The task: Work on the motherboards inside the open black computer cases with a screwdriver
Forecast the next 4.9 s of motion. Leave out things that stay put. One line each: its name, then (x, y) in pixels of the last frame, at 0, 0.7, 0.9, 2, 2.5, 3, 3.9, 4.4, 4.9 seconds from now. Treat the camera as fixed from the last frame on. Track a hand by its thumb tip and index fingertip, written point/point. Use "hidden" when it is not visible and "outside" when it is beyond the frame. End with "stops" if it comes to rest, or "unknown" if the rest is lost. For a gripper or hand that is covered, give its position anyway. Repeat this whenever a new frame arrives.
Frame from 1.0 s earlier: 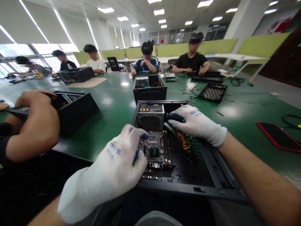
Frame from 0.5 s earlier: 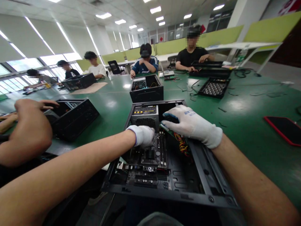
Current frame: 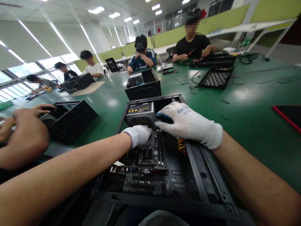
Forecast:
black computer case with dark motherboard: (158, 157) (158, 157) (158, 157) (157, 156) (156, 157) (129, 168) (88, 133) (49, 127) (49, 127)
left hand: (148, 143)/(150, 134) (145, 139)/(149, 135) (145, 139)/(148, 134) (147, 143)/(152, 135) (149, 147)/(153, 133) (156, 143)/(152, 141) (127, 166)/(132, 161) (126, 153)/(127, 152) (126, 152)/(127, 152)
right hand: (157, 124)/(159, 118) (157, 124)/(159, 120) (157, 124)/(159, 120) (157, 124)/(159, 119) (157, 122)/(158, 115) (195, 134)/(188, 118) (108, 122)/(109, 117) (135, 103)/(140, 91) (144, 92)/(145, 87)

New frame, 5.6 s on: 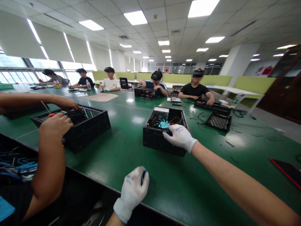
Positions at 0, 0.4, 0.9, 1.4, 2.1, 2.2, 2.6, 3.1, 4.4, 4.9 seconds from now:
black computer case with green motherboard: (165, 129) (174, 149) (189, 180) (193, 182) (192, 182) (193, 183) (193, 183) (193, 182) (183, 186) (182, 188)
turquoise CPU cooler fan: (164, 125) (164, 125) (164, 125) (169, 161) (186, 155) (186, 153) (183, 149) (187, 147) (190, 147) (191, 147)
left hand: (146, 172)/(146, 171) (158, 173)/(157, 173) (191, 220)/(183, 221) (189, 220)/outside (191, 222)/(183, 224) (190, 221)/(182, 224) (189, 220)/(182, 224) (190, 211)/(187, 196) (171, 170)/(171, 162) (171, 170)/(171, 163)
right hand: (163, 132)/(169, 132) (176, 169)/(183, 168) outside (168, 176)/(175, 158) (188, 168)/(189, 149) (189, 165)/(189, 147) (183, 155)/(184, 142) (186, 147)/(190, 145) (187, 150)/(187, 141) (187, 151)/(187, 145)

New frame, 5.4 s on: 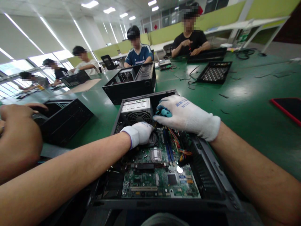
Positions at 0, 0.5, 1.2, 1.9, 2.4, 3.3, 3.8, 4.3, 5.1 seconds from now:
black computer case with green motherboard: (159, 154) (158, 155) (158, 154) (158, 154) (158, 154) (154, 152) (118, 139) (86, 131) (50, 123)
large black computer case with blue motherboard: (131, 83) (131, 83) (131, 83) (131, 83) (131, 83) (131, 83) (131, 83) (131, 83) (124, 85)
turquoise CPU cooler fan: (164, 113) (164, 113) (163, 113) (163, 114) (163, 115) (18, 110) stops
left hand: (151, 141)/(152, 132) (151, 141)/(153, 132) (152, 141)/(153, 133) (152, 141)/(153, 132) (151, 144)/(153, 132) (160, 142)/(153, 146) (93, 171)/(101, 160) (113, 143)/(113, 137) (124, 151)/(125, 151)
right hand: (155, 118)/(160, 112) (154, 118)/(161, 113) (155, 118)/(160, 112) (154, 118)/(160, 112) (154, 118)/(159, 112) (188, 124)/(179, 110) (133, 120)/(135, 110) (96, 113)/(99, 108) (132, 87)/(133, 82)

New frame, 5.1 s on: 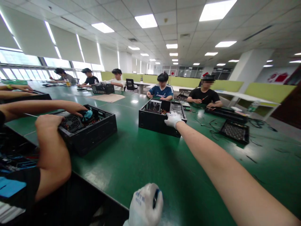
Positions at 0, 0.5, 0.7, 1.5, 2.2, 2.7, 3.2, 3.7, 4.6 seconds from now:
large black computer case with blue motherboard: (162, 117) (166, 124) (175, 134) (222, 187) (240, 219) outside outside outside (238, 219)
black square CPU cooler fan: hidden hidden hidden (186, 161) (186, 161) (178, 171) (193, 165) (193, 151) (192, 150)
left hand: (158, 192)/(159, 192) (158, 191)/(158, 192) (158, 192)/(158, 189) (197, 205)/(184, 213) outside outside outside outside outside
right hand: (165, 120)/(167, 116) (170, 127)/(173, 124) (180, 142)/(183, 140) outside outside (178, 184)/(175, 161) (194, 175)/(193, 159) (191, 157)/(191, 145) (221, 166)/(212, 150)

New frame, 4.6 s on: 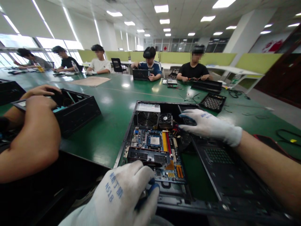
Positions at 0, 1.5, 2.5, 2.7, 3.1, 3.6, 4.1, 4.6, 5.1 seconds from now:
large black computer case with blue motherboard: (181, 157) (173, 163) (172, 164) (172, 164) (172, 164) (172, 163) (172, 163) (173, 156) (159, 152)
left hand: (154, 185)/(153, 186) (158, 144)/(159, 137) (157, 143)/(157, 139) (157, 143)/(157, 138) (157, 144)/(157, 139) (156, 145)/(157, 139) (160, 143)/(159, 133) (172, 136)/(163, 140) (155, 186)/(151, 186)
right hand: (180, 126)/(179, 116) (193, 129)/(187, 119) (195, 131)/(187, 122) (195, 131)/(187, 122) (195, 131)/(187, 122) (194, 132)/(187, 122) (194, 129)/(188, 119) (215, 132)/(208, 126) (198, 132)/(189, 124)

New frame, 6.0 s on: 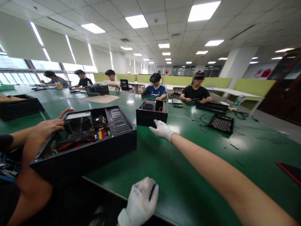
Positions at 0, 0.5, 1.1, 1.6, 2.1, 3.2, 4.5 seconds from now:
black computer case with purple-port motherboard: (152, 113) (152, 114) (156, 124) (174, 150) (191, 174) (201, 182) (202, 181)
round dark-blue CPU cooler fan: hidden hidden hidden (166, 144) (166, 144) (170, 163) (192, 150)
left hand: (155, 187)/(157, 189) (154, 184)/(154, 187) (154, 184)/(155, 184) (168, 194)/(169, 192) (183, 194)/(176, 205) (188, 204)/(181, 216) (187, 204)/(180, 217)
right hand: (149, 127)/(154, 121) (155, 117)/(157, 113) (157, 127)/(163, 126) (187, 178)/(196, 179) outside (177, 173)/(177, 169) (187, 147)/(190, 146)

